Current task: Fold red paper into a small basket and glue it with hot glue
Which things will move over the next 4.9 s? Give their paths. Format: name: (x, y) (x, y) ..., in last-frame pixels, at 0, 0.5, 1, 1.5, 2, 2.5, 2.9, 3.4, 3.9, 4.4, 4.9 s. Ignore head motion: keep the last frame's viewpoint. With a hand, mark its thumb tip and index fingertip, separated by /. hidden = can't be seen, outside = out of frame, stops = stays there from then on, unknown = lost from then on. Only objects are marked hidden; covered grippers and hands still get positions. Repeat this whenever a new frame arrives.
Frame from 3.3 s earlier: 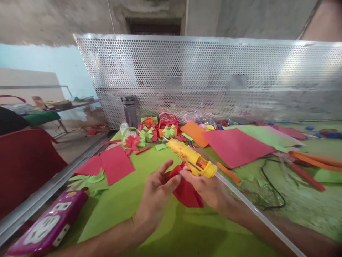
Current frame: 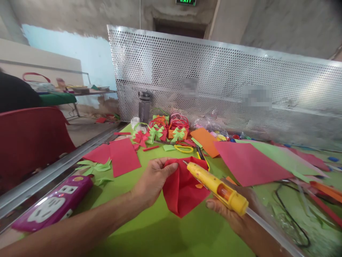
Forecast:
folded red paper basket: (183, 188) (183, 187) (183, 189) (183, 189) (183, 189) (183, 188) (181, 185) (178, 170) (185, 179) (192, 191) (192, 198)
yellow hot glue gun: (216, 187) (217, 188) (219, 188) (218, 189) (216, 191) (216, 191) (220, 188) (223, 160) (228, 186) stops
left hand: (183, 165)/(182, 169) (182, 165)/(181, 169) (184, 166)/(182, 171) (183, 166)/(182, 170) (184, 166)/(183, 171) (183, 164)/(181, 169) (181, 163)/(179, 166) (176, 156)/(173, 153) (180, 161)/(177, 159) (184, 166)/(182, 166) (186, 171)/(183, 171)
right hand: (210, 195)/(221, 203) (210, 197)/(220, 204) (209, 195)/(223, 204) (206, 197)/(220, 203) (208, 200)/(222, 205) (208, 198)/(222, 206) (209, 198)/(213, 197) (227, 168)/(225, 146) (244, 193)/(227, 176) (207, 152)/(197, 156) (196, 169)/(195, 168)

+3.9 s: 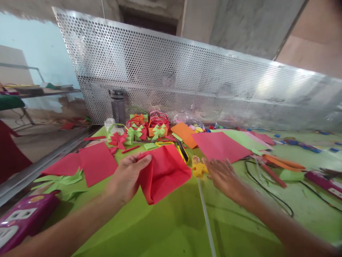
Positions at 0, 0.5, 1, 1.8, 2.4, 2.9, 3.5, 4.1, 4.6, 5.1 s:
folded red paper basket: (163, 173) (169, 183) (170, 189) (165, 181) (166, 185) (165, 186) (164, 188) (163, 188) (169, 193) (174, 197)
left hand: (157, 158)/(155, 156) (161, 162)/(159, 162) (163, 166)/(161, 166) (161, 162)/(157, 163) (166, 167)/(169, 161) (165, 167)/(169, 160) (167, 167)/(171, 160) (169, 169)/(173, 163) (166, 166)/(171, 163) (168, 173)/(166, 176)
right hand: (217, 175)/(204, 163) (181, 145)/(174, 150) (173, 162)/(173, 161) (176, 166)/(177, 163) (177, 168)/(169, 165) (174, 171)/(166, 162) (171, 173)/(163, 161) (176, 177)/(162, 162) (172, 162)/(168, 146) (170, 170)/(167, 162)

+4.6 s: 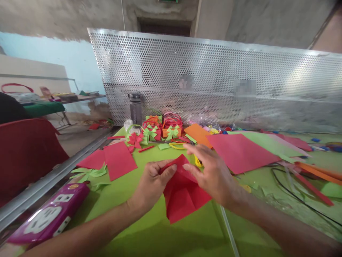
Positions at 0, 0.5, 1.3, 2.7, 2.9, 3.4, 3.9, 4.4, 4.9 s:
folded red paper basket: (184, 193) (188, 198) (183, 199) (180, 191) (184, 184) (184, 187) (185, 186) (185, 186) (186, 184)
left hand: (180, 166)/(185, 163) (183, 173)/(180, 176) (183, 174)/(178, 181) (178, 162)/(176, 162) (180, 167)/(170, 165) (173, 168)/(176, 173) stops
right hand: (187, 162)/(182, 145) (184, 170)/(182, 162) (182, 172)/(185, 174) (185, 165)/(186, 170) (189, 161)/(189, 165) (188, 163)/(190, 167) (189, 164)/(190, 167) (190, 163)/(190, 165) (190, 160)/(191, 164)

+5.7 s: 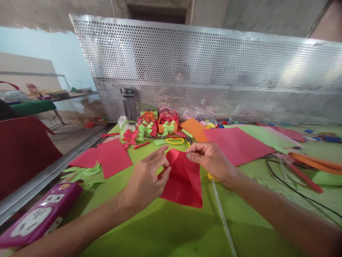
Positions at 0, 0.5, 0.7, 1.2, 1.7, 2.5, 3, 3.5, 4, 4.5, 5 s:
folded red paper basket: (183, 180) (178, 184) (184, 190) (183, 183) (181, 181) (182, 185) (182, 185) (183, 187) (180, 188) (177, 186) (177, 187)
left hand: (168, 167)/(168, 173) (171, 156)/(173, 153) (177, 174)/(185, 167) (178, 166)/(185, 166) (178, 168)/(185, 157) (177, 168)/(181, 157) (178, 170)/(181, 157) (177, 169)/(180, 157) (178, 169)/(179, 158) (177, 166)/(177, 159) (173, 165)/(173, 156)
right hand: (185, 155)/(186, 158) (184, 159)/(185, 161) (183, 162)/(185, 167) (186, 157)/(183, 158) (177, 166)/(178, 174) (181, 168)/(189, 178) (181, 169)/(190, 179) (181, 169)/(192, 178) (182, 171)/(192, 178) (182, 174)/(190, 180) (176, 174)/(186, 184)

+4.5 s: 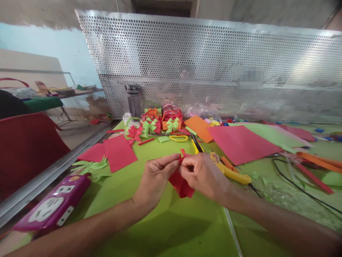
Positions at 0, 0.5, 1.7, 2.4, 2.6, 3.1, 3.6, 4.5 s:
folded red paper basket: (182, 181) (181, 182) (184, 189) (183, 182) (183, 180) (183, 178) (181, 178) (186, 177)
left hand: (181, 162)/(182, 155) (178, 160)/(177, 152) (183, 166)/(180, 152) (183, 161)/(179, 160) (182, 160)/(181, 157) (182, 161)/(182, 158) (179, 159)/(180, 160) (173, 161)/(173, 161)
right hand: (186, 170)/(194, 175) (181, 170)/(191, 180) (182, 164)/(180, 164) (190, 158)/(190, 162) (191, 158)/(191, 162) (192, 157)/(192, 162) (190, 158)/(190, 163) (193, 157)/(192, 161)

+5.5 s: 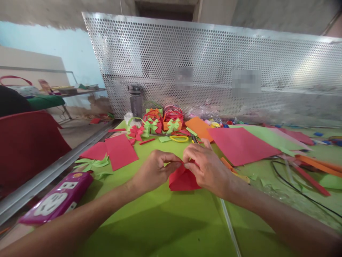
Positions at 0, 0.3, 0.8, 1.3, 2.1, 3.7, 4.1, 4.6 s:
folded red paper basket: (183, 179) (185, 175) (191, 169) (196, 162) (185, 148) (192, 152) (197, 153) (198, 153)
yellow hot glue gun: (235, 174) (235, 174) (235, 174) (235, 174) (229, 142) hidden (205, 180) (202, 186)
left hand: (179, 164)/(186, 171) (177, 159)/(181, 167) (179, 157)/(183, 160) (176, 156)/(181, 156) (169, 147)/(173, 147) (173, 155)/(176, 153) stops
right hand: (190, 163)/(190, 168) (182, 164)/(182, 156) (193, 150)/(193, 146) (222, 150)/(218, 145) (233, 152)/(233, 143) unknown

